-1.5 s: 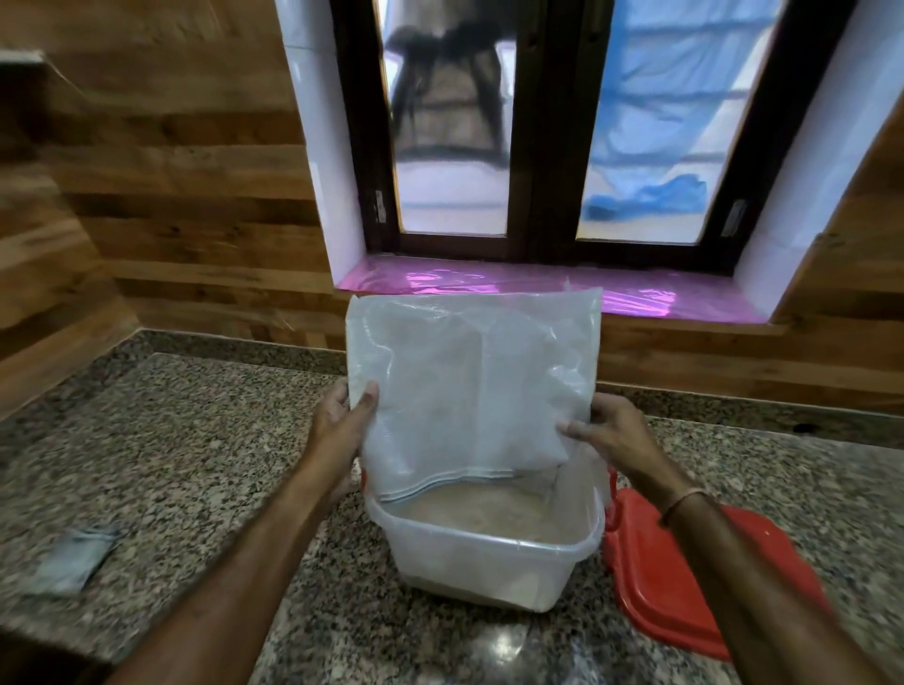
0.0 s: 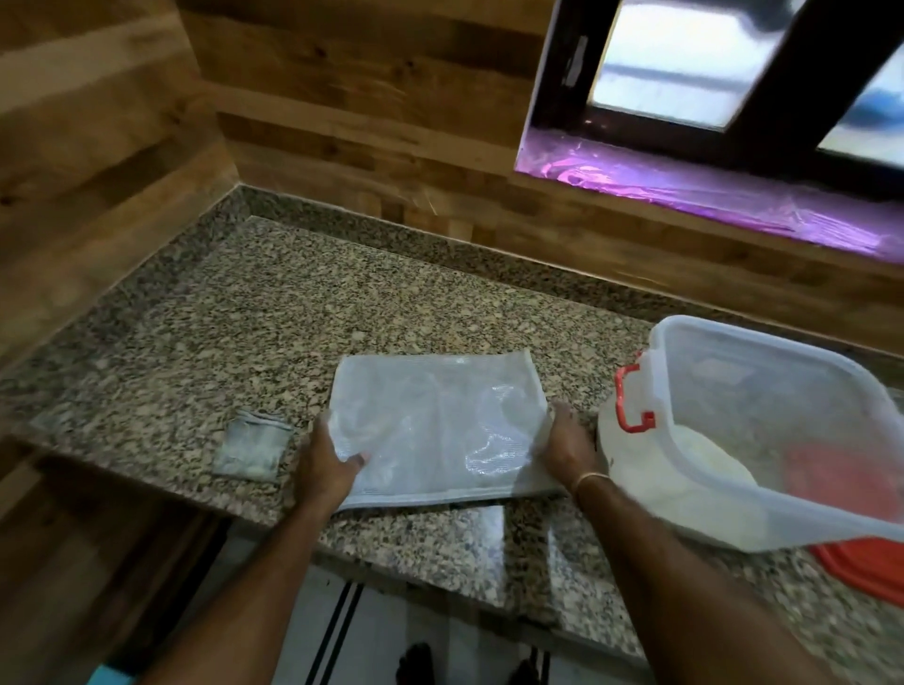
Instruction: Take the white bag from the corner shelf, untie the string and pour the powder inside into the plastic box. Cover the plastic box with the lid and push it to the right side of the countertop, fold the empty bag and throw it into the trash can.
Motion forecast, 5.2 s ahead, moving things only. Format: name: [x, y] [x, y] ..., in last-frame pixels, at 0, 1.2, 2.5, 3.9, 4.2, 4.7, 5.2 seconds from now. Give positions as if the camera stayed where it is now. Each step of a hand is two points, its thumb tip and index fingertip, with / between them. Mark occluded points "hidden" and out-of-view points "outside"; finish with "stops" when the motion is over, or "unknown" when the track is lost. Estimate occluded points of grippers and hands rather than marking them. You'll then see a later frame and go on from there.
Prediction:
white plastic bag: [439, 427] [406, 410] stops
translucent plastic box: [749, 445] [749, 445] [749, 445] [749, 445] [749, 445] [749, 445] [750, 533]
red plastic lid: [862, 544] [862, 544] outside [743, 425] [750, 429] [753, 431] [763, 427]
left hand: [369, 457]/[328, 419] outside/[903, 400] outside [731, 384]/[668, 405] [730, 375]/[635, 365] [712, 373]/[651, 354] [734, 369]/[658, 385]
right hand: [545, 440]/[551, 413] outside outside outside outside outside [898, 425]/[877, 453]

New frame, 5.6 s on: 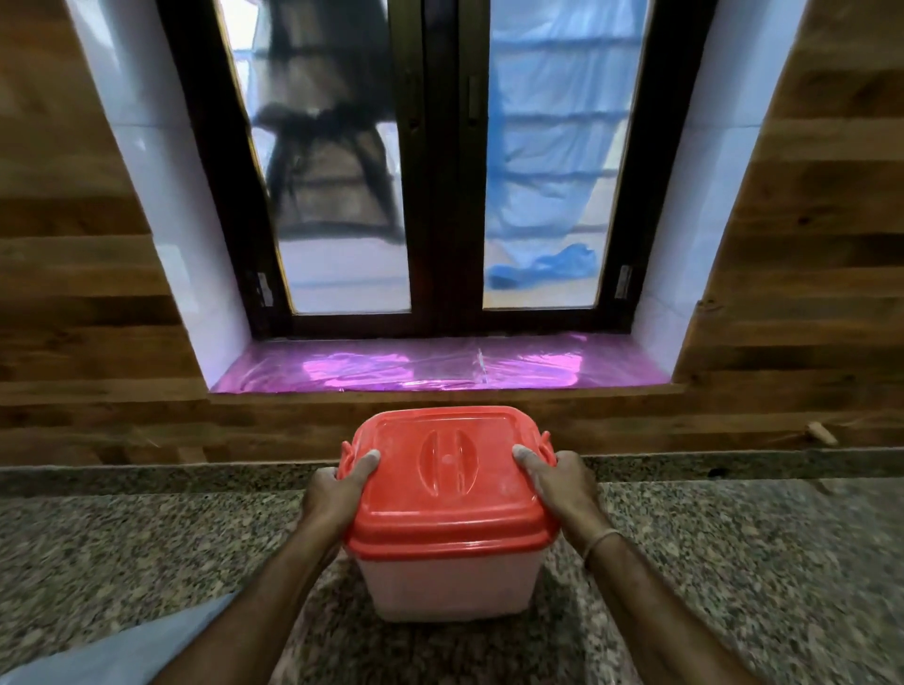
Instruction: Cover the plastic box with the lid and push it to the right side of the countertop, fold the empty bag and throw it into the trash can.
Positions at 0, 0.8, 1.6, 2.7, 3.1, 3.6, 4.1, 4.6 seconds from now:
white plastic bag: [127, 661] [127, 661] outside outside [250, 683] outside outside outside
translucent plastic box: [451, 579] [462, 528] [467, 516] stops
red plastic lid: [448, 473] [458, 436] [431, 448] stops
left hand: [378, 452]/[369, 486] [384, 432]/[368, 455] outside outside outside/[64, 680] outside outside outside
right hand: [516, 441]/[531, 472] [524, 429]/[545, 432] outside outside [293, 614]/[286, 634] outside outside outside

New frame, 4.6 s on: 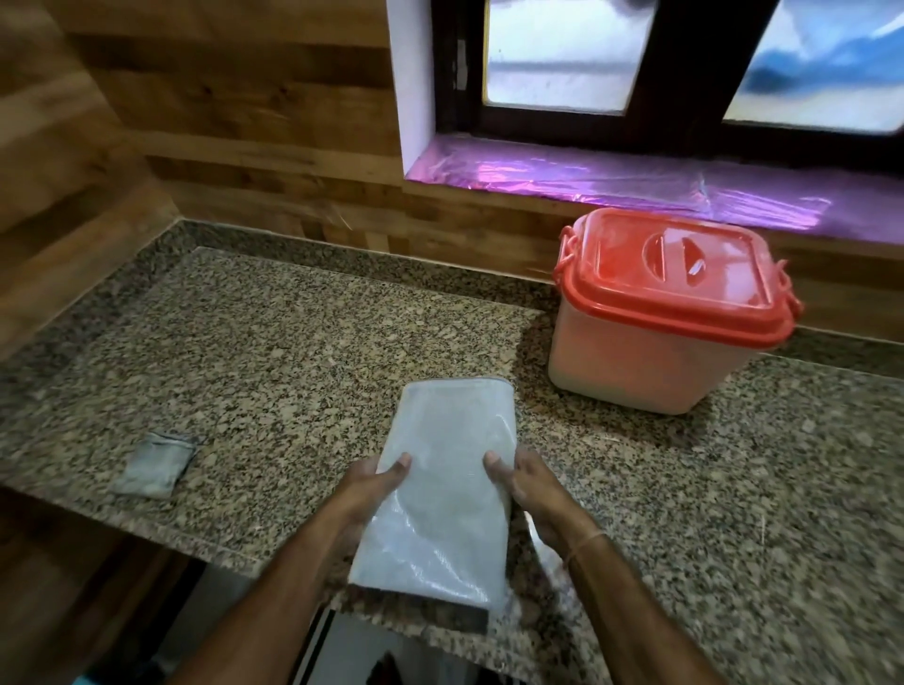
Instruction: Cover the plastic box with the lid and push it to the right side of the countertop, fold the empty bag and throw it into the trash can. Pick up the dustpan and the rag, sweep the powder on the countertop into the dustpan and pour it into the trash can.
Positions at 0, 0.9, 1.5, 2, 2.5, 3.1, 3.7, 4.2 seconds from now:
white plastic bag: [445, 487] [156, 624] outside outside outside outside outside outside
left hand: [411, 456]/[412, 470] [138, 612]/[162, 626] outside outside outside outside outside outside
right hand: [485, 458]/[472, 455] [239, 557]/[284, 600] outside outside outside outside outside outside

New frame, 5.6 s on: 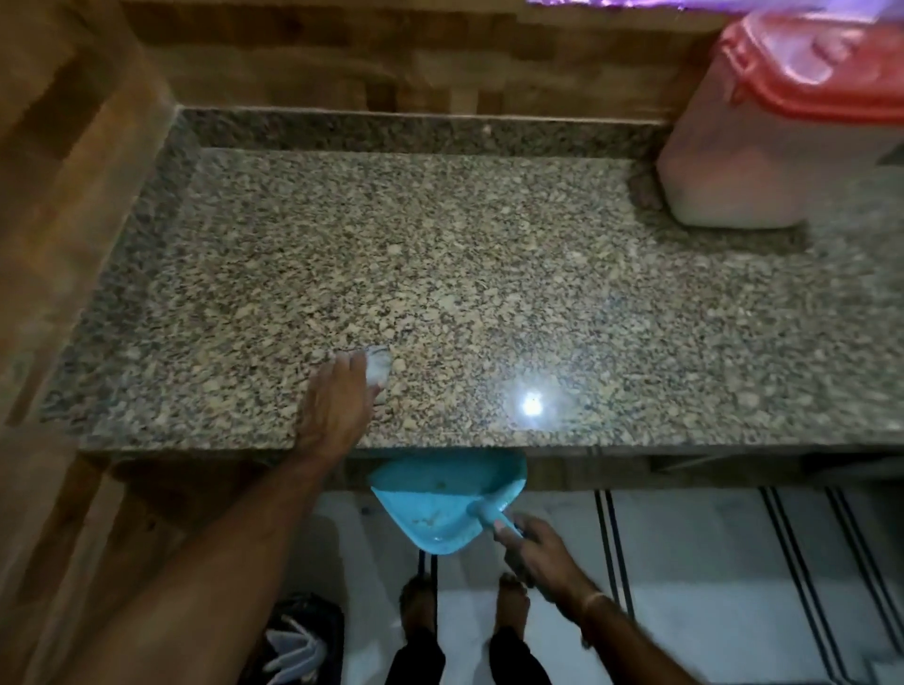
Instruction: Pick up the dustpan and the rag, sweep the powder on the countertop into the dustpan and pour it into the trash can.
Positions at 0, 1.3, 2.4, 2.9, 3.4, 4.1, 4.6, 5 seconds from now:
small grey rag: [371, 367] [597, 374] [702, 333] [748, 337] [758, 331] [719, 278] [791, 308] [847, 346]
blue dustpan: [445, 496] [825, 525] [846, 487] [816, 464] [802, 457] [807, 450] [851, 452] [868, 466]
left hand: [374, 391]/[355, 368] [597, 386]/[577, 375] [703, 346]/[686, 329] [738, 341]/[740, 323] [741, 328]/[748, 325] [712, 287]/[710, 267] [784, 297]/[788, 294] [838, 341]/[854, 332]
right hand: [494, 525]/[497, 545] [748, 570]/[741, 589] [770, 544]/[767, 557] [753, 540]/[749, 554] [743, 536]/[729, 546] [746, 528]/[728, 541] [781, 532]/[766, 550] [802, 561]/[791, 575]

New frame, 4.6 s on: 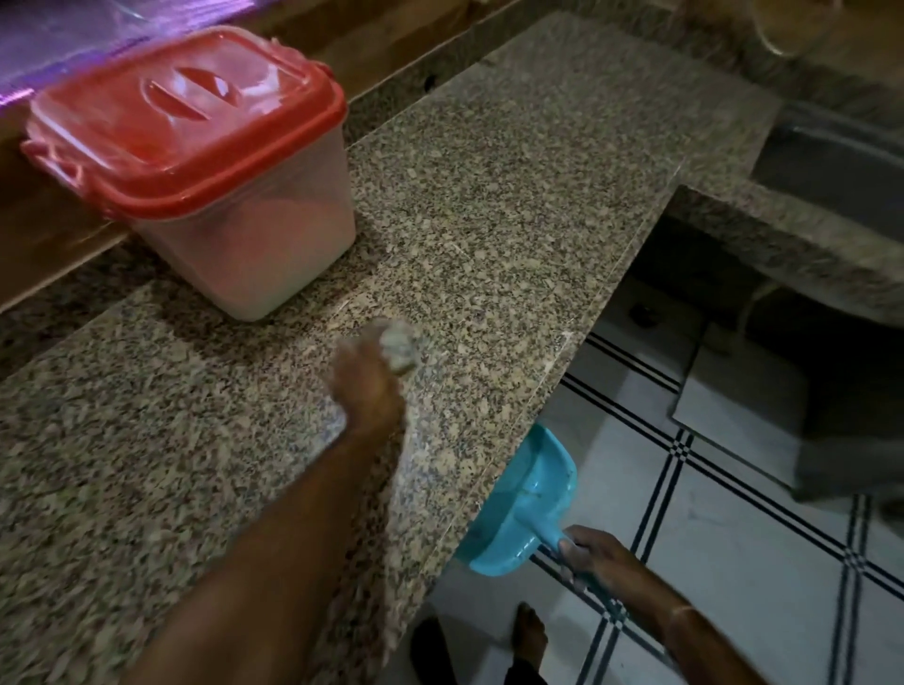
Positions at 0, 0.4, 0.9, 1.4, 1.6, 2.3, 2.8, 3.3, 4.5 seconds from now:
small grey rag: [397, 346] [462, 338] [506, 321] [561, 288] [481, 240] [547, 374] [512, 360] [417, 387] [436, 465]
blue dustpan: [524, 503] [546, 484] [564, 438] [587, 404] [585, 400] [582, 426] [566, 453] [556, 475] [543, 497]
left hand: [384, 339]/[388, 325] [456, 333]/[460, 312] [500, 324]/[495, 308] [558, 273]/[555, 271] [485, 230]/[468, 237] [534, 372]/[554, 353] [502, 349]/[512, 343] [407, 392]/[403, 371] [431, 468]/[408, 450]
right hand: [557, 536]/[561, 562] [587, 533]/[590, 555] [605, 473]/[606, 500] [638, 441]/[641, 458] [638, 431]/[638, 446] [635, 470]/[626, 486] [614, 502]/[613, 519] [608, 529]/[602, 546] [615, 518]/[621, 536]

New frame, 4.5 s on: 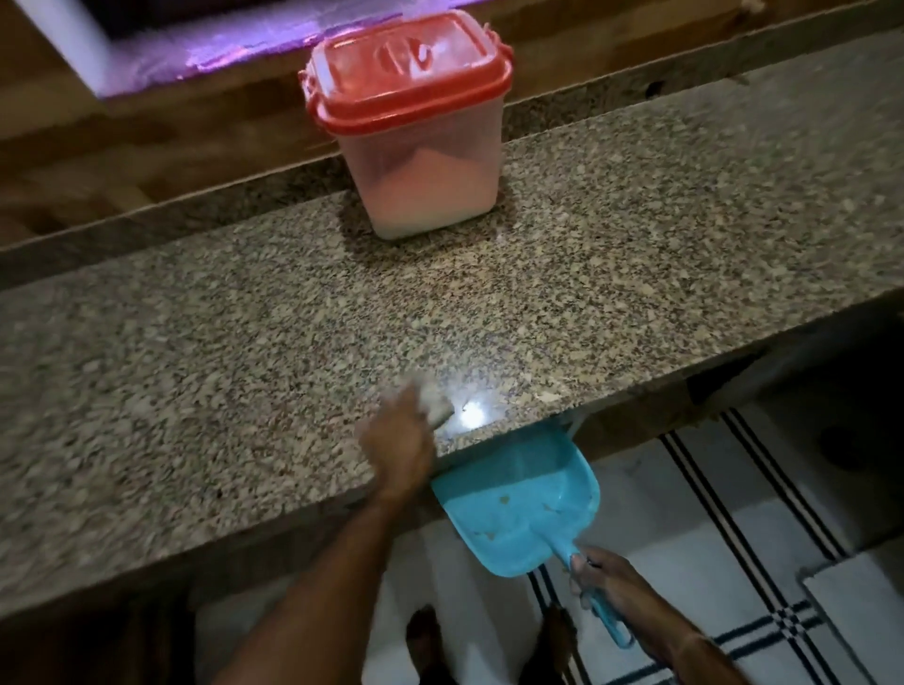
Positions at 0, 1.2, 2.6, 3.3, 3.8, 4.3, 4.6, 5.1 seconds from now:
small grey rag: [432, 404] [457, 395] [570, 428] [563, 390] [530, 418] [519, 400] [545, 400] [480, 408]
blue dustpan: [517, 497] [544, 489] [566, 487] [527, 482] [543, 484] [542, 472] stops
left hand: [426, 402]/[419, 380] [454, 389]/[435, 377] [566, 435]/[573, 421] [563, 403]/[566, 370] [526, 425]/[525, 403] [522, 417]/[521, 377] [539, 425]/[555, 385] [482, 415]/[482, 399]
right hand: [571, 560]/[568, 580] [602, 548]/[598, 570] [592, 537]/[590, 554] [564, 530]/[559, 546] [577, 531]/[567, 546] [582, 519]/[570, 529] [577, 528]/[570, 545] [580, 525]/[569, 540]

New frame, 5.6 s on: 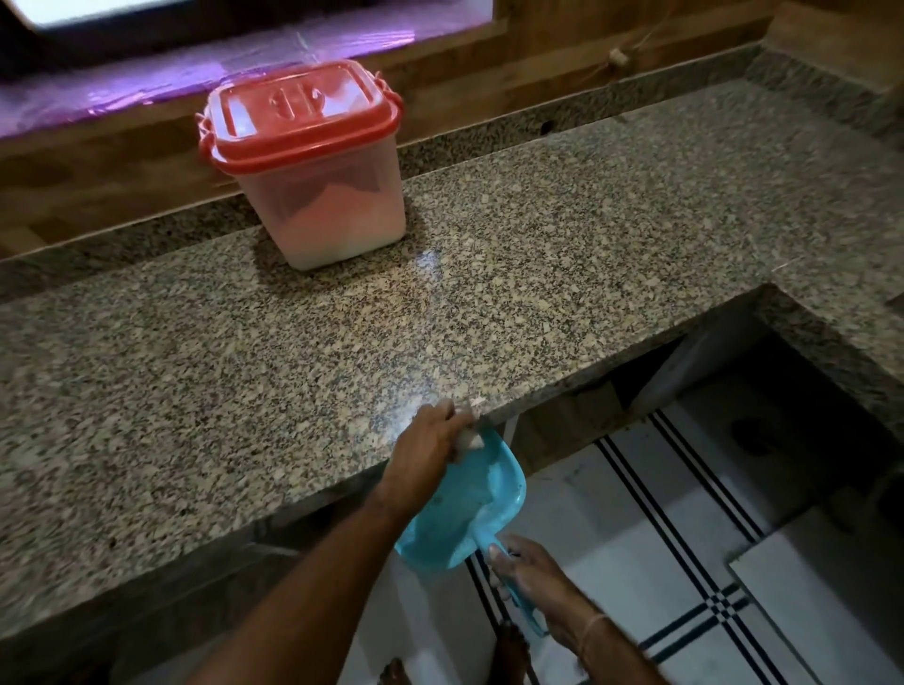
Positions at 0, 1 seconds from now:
small grey rag: [468, 439] outside
blue dustpan: [465, 503] outside
left hand: [460, 439]/[471, 421] outside
right hand: [492, 548]/[487, 562] outside

